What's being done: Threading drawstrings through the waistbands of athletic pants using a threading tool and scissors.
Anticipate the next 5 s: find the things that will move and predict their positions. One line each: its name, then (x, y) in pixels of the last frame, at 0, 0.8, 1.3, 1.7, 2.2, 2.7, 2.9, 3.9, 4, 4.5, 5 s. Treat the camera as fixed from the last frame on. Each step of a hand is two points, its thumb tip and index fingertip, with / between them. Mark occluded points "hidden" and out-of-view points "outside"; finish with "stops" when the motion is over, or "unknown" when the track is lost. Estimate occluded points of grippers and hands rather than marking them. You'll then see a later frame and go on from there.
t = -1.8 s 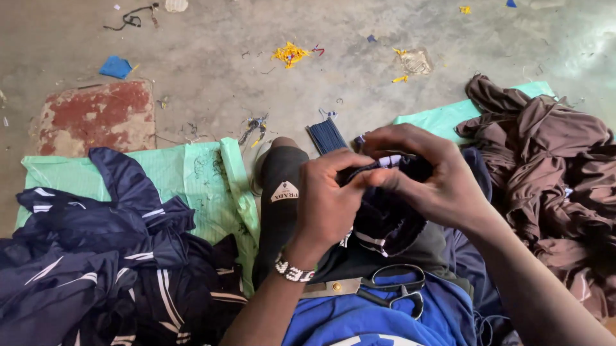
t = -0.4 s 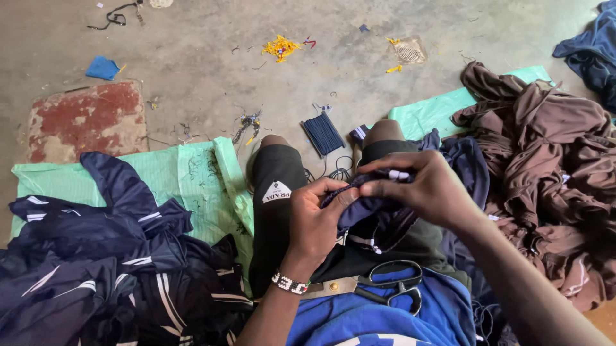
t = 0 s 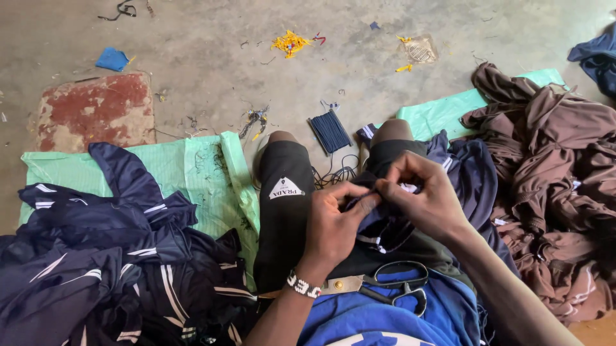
navy track pants with white stripes: (383, 216) (388, 216) (388, 216) (385, 221) (386, 219) (364, 171) (360, 217) (392, 187) (400, 180) (404, 176) (354, 172)
left hand: (379, 196)/(372, 191) (380, 203)/(381, 205) (376, 202)/(384, 206) (389, 191)/(386, 203) (390, 185)/(387, 197) (367, 182)/(356, 146) (363, 156)/(364, 154) (376, 210)/(377, 224) (368, 214)/(359, 231) (394, 190)/(382, 213) (379, 204)/(377, 210)
right hand: (376, 185)/(383, 180) (387, 194)/(392, 194) (391, 207)/(399, 202) (393, 198)/(400, 196) (395, 192)/(399, 194) (392, 169)/(375, 166) (356, 189)/(347, 180) (437, 115)/(426, 123) (453, 105)/(444, 112) (437, 122)/(427, 136) (399, 148)/(373, 149)

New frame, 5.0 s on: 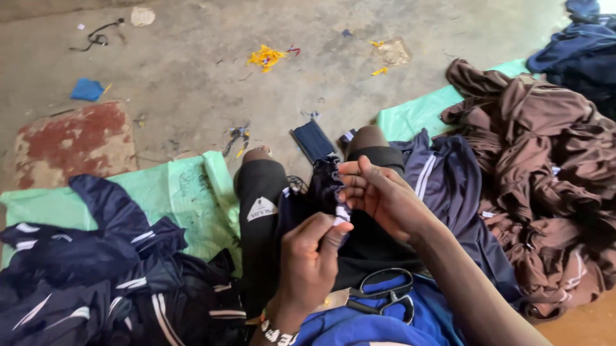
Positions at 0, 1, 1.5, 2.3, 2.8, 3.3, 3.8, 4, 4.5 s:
navy track pants with white stripes: (318, 195) (351, 221) (352, 230) (333, 220) (345, 199) (362, 199) (275, 232) (257, 227) (339, 222)
thin metal threading tool: hidden hidden hidden (325, 183) (347, 167) (461, 92) (483, 139) (490, 153) hidden
navy drawstring cord: (296, 184) (296, 184) (296, 184) (327, 174) (348, 171) (414, 154) (376, 213) (325, 189) hidden
left hand: (345, 225)/(345, 231) (328, 193)/(332, 194) (344, 187)/(340, 185) (300, 179)/(327, 214) (354, 204)/(349, 208) (367, 251)/(350, 274) (221, 231)/(234, 225) (190, 228)/(201, 219) (291, 214)/(310, 188)
right hand: (363, 163)/(340, 165) (354, 197)/(355, 191) (352, 185)/(354, 198) (341, 188)/(332, 177) (388, 164)/(366, 170) (439, 102)/(437, 110) (431, 165)/(437, 172) (490, 165)/(487, 173) (368, 199)/(385, 183)

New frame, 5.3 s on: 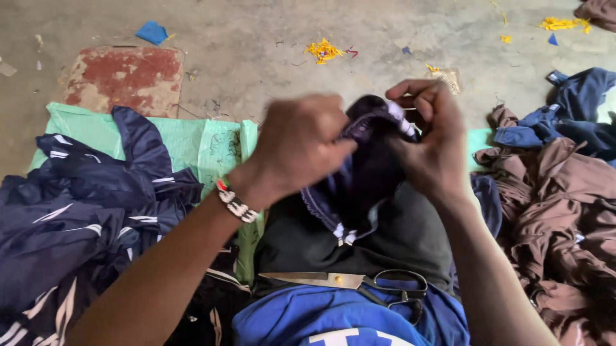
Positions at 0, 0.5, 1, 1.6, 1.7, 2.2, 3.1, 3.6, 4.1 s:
navy track pants with white stripes: (358, 173) (339, 192) (420, 207) (381, 172) (381, 172) (381, 172) (381, 172) (380, 159) (560, 72)
large black-handled scissors: (362, 282) (362, 282) (362, 282) (357, 279) (358, 276) (365, 247) (367, 298) (373, 287) (373, 287)
thin metal threading tool: hidden hidden hidden (370, 274) (373, 259) (375, 233) (383, 282) (440, 80) hidden
navy drawstring cord: hidden hidden hidden (324, 160) (312, 172) (284, 209) (322, 223) (350, 200) (370, 183)
left hand: (342, 132)/(326, 140) (171, 156)/(156, 160) (325, 140)/(353, 156) (310, 182)/(316, 198) (290, 196)/(295, 208) (254, 243)/(257, 259) (322, 199)/(330, 213) (391, 239)/(393, 239) (388, 239)/(387, 236)

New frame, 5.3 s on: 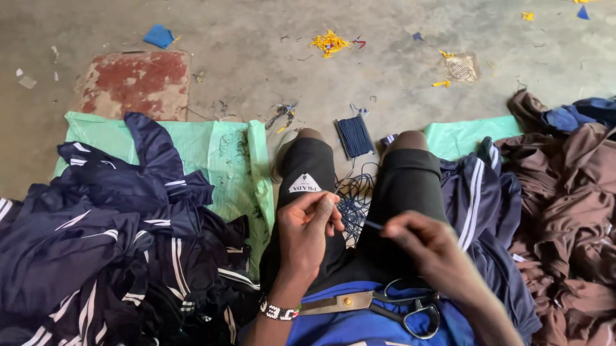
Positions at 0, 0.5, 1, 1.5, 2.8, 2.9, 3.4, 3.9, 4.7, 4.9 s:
navy track pants with white stripes: hidden hidden hidden hidden hidden hidden hidden hidden (167, 305) (169, 281)
thin metal threading tool: hidden (352, 198) (349, 241) (348, 243) (348, 206) (346, 204) (380, 176) (397, 163) (346, 167) (362, 152)
navy drawstring cord: (358, 211) (351, 206) (347, 196) (347, 195) (347, 199) (345, 197) (359, 191) (254, 253) (242, 253) (240, 235)
left hand: (331, 198)/(339, 201) (348, 209)/(346, 202) (354, 206)/(352, 200) (356, 206)/(352, 203) (356, 211)/(348, 202) (352, 208)/(343, 200) (336, 210)/(338, 205) (213, 247)/(206, 240) (164, 304)/(160, 303) (184, 305)/(178, 301)
right hand: (393, 231)/(386, 240) (361, 201)/(355, 193) (357, 196)/(353, 190) (352, 199)/(343, 194) (352, 204)/(346, 210) (354, 202)/(348, 211) (390, 168)/(399, 145) (410, 174)/(401, 182) (369, 168)/(368, 179) (387, 162)/(387, 162)

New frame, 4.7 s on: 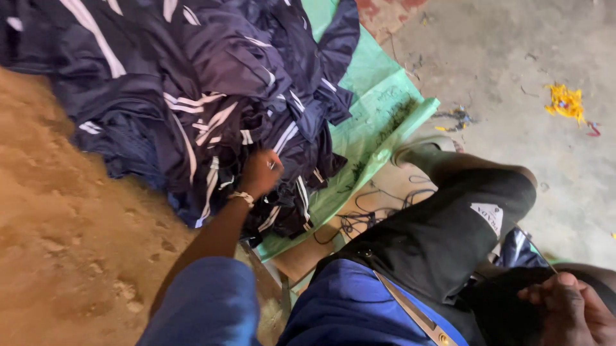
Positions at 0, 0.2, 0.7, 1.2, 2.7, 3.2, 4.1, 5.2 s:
navy track pants with white stripes: (279, 173) (285, 157) (284, 168) (280, 171) outside outside outside outside
thin metal threading tool: (543, 257) (562, 258) (545, 264) (549, 270) outside outside outside outside
navy drawstring cord: (380, 211) (384, 194) (389, 212) (378, 217) hidden outside hidden hidden
left hand: (278, 170)/(278, 168) (278, 181)/(276, 174) (267, 177)/(260, 175) (288, 192)/(283, 181) outside outside outside outside
right hand: (571, 285)/(554, 289) (581, 295)/(580, 295) (573, 297)/(559, 293) (579, 300)/(557, 302) outside outside outside outside

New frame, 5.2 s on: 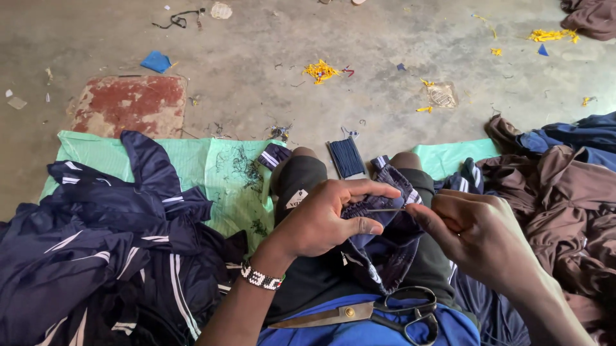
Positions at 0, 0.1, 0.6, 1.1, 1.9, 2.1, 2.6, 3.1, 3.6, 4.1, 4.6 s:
navy track pants with white stripes: (385, 235) (386, 235) (385, 252) (383, 229) (377, 243) (368, 222) (378, 223) (325, 215) (359, 207) (325, 205) (317, 200)
thin metal threading tool: (383, 210) (385, 206) (394, 209) (402, 210) hidden hidden hidden hidden hidden hidden hidden
navy drawstring cord: hidden hidden hidden (364, 191) (364, 191) (364, 191) (391, 193) (417, 196) (389, 177) (411, 228) (435, 143)
left hand: (375, 233)/(399, 197) (376, 231)/(401, 198) (390, 241)/(412, 213) (365, 221)/(368, 202) (375, 215)/(375, 208) (334, 216)/(354, 204) (372, 200)/(377, 206) (293, 203)/(292, 201) (348, 191)/(349, 190) (290, 190)/(296, 190) (291, 187)/(296, 185)
right hand: (415, 213)/(460, 239) (411, 209)/(443, 231) (391, 216)/(373, 188) (410, 191)/(417, 206) (362, 223)/(363, 197) (385, 208)/(391, 205) (394, 184)/(392, 204) (496, 207)/(494, 216) (422, 206)/(403, 168) (461, 258)/(456, 263) (547, 135)/(536, 149)

